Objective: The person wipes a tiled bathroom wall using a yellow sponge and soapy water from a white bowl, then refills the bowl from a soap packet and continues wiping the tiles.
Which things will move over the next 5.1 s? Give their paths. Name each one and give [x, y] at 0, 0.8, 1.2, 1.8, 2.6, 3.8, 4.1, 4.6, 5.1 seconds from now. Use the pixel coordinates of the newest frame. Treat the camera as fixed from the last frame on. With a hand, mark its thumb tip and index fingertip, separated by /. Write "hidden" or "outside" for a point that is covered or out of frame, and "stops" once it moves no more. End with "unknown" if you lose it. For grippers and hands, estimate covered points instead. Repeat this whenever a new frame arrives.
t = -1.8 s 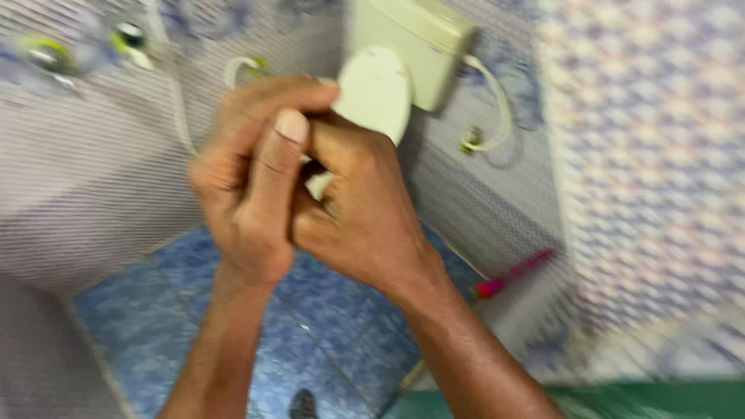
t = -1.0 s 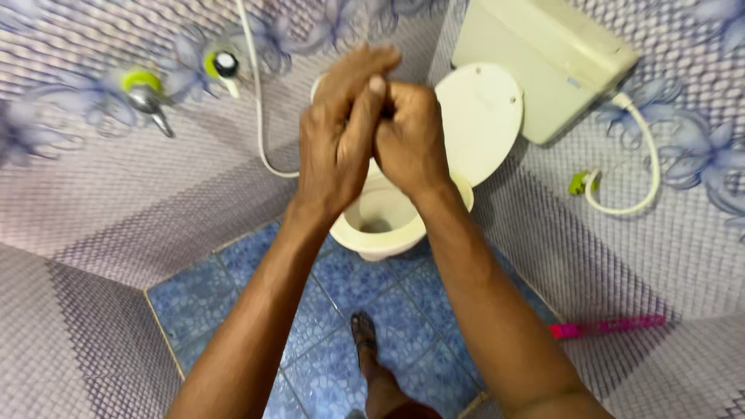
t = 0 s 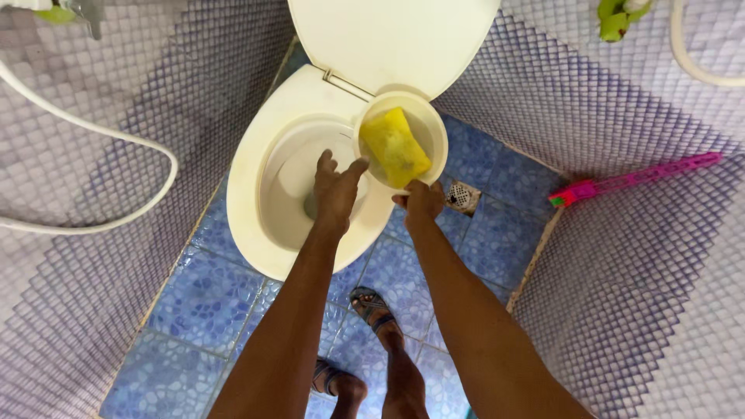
white plastic bowl: [400, 142] [174, 240] outside outside outside outside outside outside hidden
yellow sponge: [395, 147] [196, 228] [124, 327] outside outside outside outside outside hidden
left hand: [366, 158]/[329, 147] [251, 284]/[246, 257] [142, 387]/[142, 337] outside outside outside outside outside unknown
right hand: [411, 176]/[416, 171] [252, 284]/[156, 223] [171, 310]/[92, 313] outside outside outside outside outside unknown

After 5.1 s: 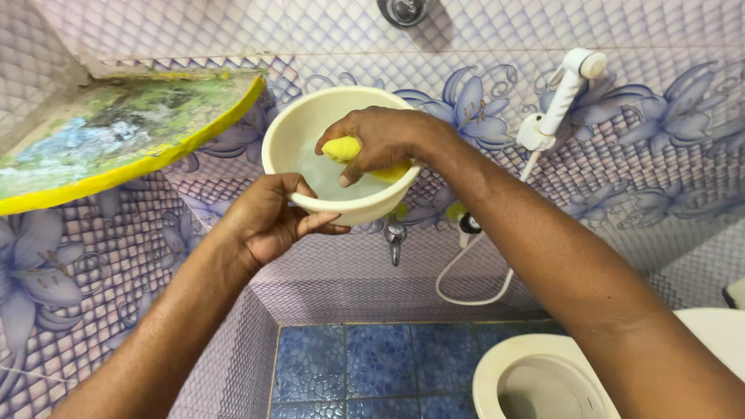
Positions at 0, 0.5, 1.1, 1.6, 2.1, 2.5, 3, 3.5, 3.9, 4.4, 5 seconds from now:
white plastic bowl: [343, 155] [201, 62] [123, 95] [118, 96] [107, 104] [75, 93] stops
yellow sponge: [355, 155] [214, 65] [110, 40] [97, 51] [101, 42] outside [130, 72] [119, 67] [109, 63] [82, 17] [73, 15]
left hand: [308, 193]/[328, 191] [144, 86]/[177, 93] [74, 106]/[101, 116] [11, 68]/outside [2, 48]/[5, 48] outside [28, 36]/outside [89, 72]/[68, 11] [85, 65]/outside [60, 60]/outside [38, 35]/outside
right hand: [347, 188]/[319, 156] [250, 78]/[185, 71] [121, 45]/[98, 32] [107, 59]/[65, 46] [95, 45]/[66, 10] [62, 0]/outside [114, 74]/[117, 55] [122, 89]/[121, 70] [104, 66]/[67, 21] outside outside

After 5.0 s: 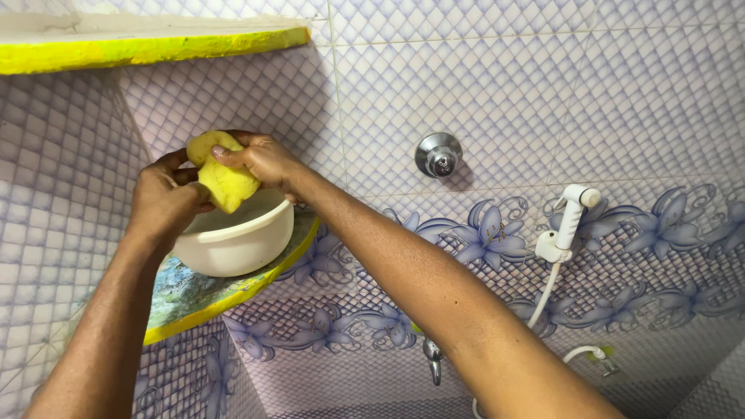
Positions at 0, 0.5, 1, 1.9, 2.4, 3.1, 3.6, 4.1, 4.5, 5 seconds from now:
yellow sponge: [222, 171] [345, 77] outside [457, 7] outside [430, 10] outside outside outside outside
left hand: [205, 189]/[200, 151] [305, 126]/[294, 93] [427, 75]/[423, 25] outside [420, 10]/outside [422, 9]/outside outside [436, 3]/outside outside outside
right hand: [214, 152]/[211, 143] [344, 84]/[354, 30] outside [460, 18]/outside outside [447, 31]/[431, 15] [438, 4]/outside outside outside outside

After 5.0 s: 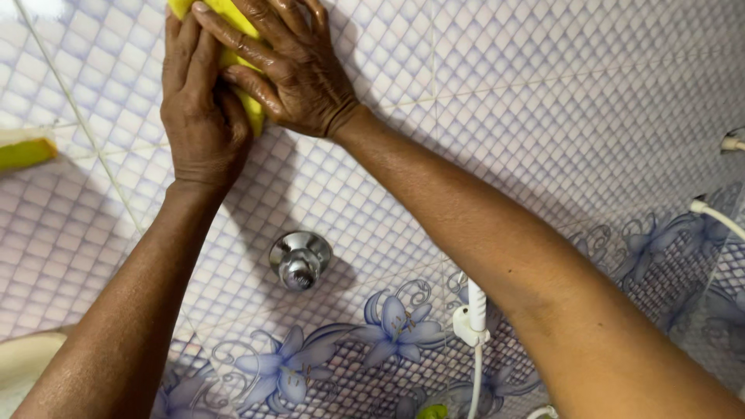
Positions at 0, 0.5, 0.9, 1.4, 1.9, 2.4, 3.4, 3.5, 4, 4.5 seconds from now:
yellow sponge: [227, 47] outside outside outside outside outside outside outside outside outside
left hand: [211, 79]/[206, 13] [219, 36]/outside outside outside outside outside outside outside outside outside

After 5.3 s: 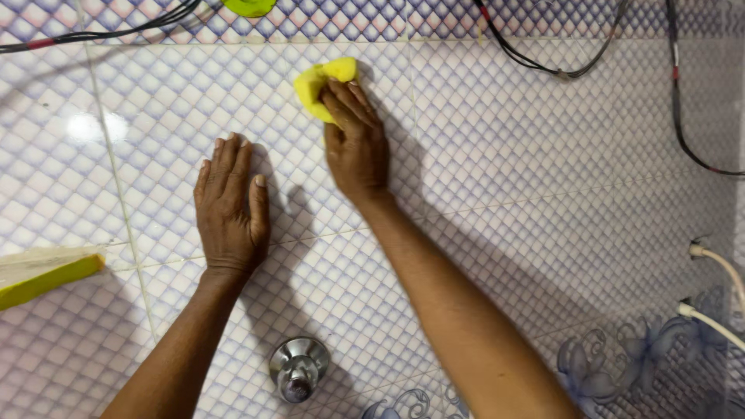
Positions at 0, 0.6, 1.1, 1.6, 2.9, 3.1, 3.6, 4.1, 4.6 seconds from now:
yellow sponge: [324, 87] [246, 157] [303, 143] [326, 107] [355, 205] [359, 218] [318, 254] [320, 249] [392, 173]
left hand: [259, 178]/[246, 141] [240, 175]/[204, 145] [247, 184]/[217, 147] [256, 191]/[230, 156] [279, 217]/[278, 186] [283, 218]/[277, 184] [279, 272]/[280, 226] [277, 285]/[271, 246] [306, 212]/[303, 176]
right hand: [311, 128]/[302, 96] [288, 162]/[267, 136] [318, 180]/[301, 157] [324, 142]/[315, 109] unknown

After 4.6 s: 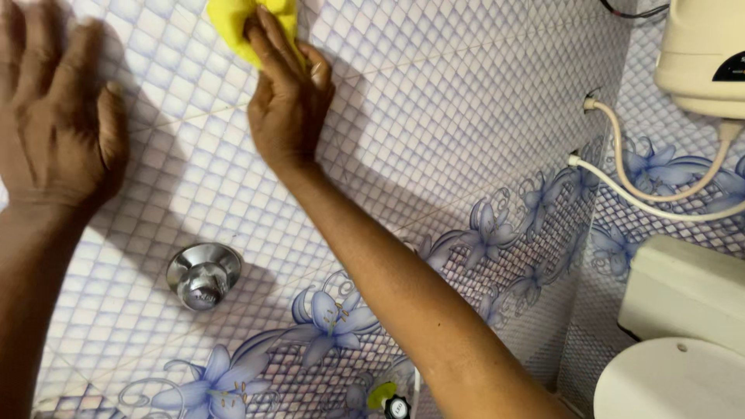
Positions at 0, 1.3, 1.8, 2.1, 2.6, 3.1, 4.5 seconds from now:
yellow sponge: [256, 26] outside outside outside outside outside outside
left hand: [109, 87]/[93, 28] [109, 51]/outside outside outside outside outside outside
right hand: [244, 77]/[213, 43] [343, 9]/outside outside outside outside outside outside

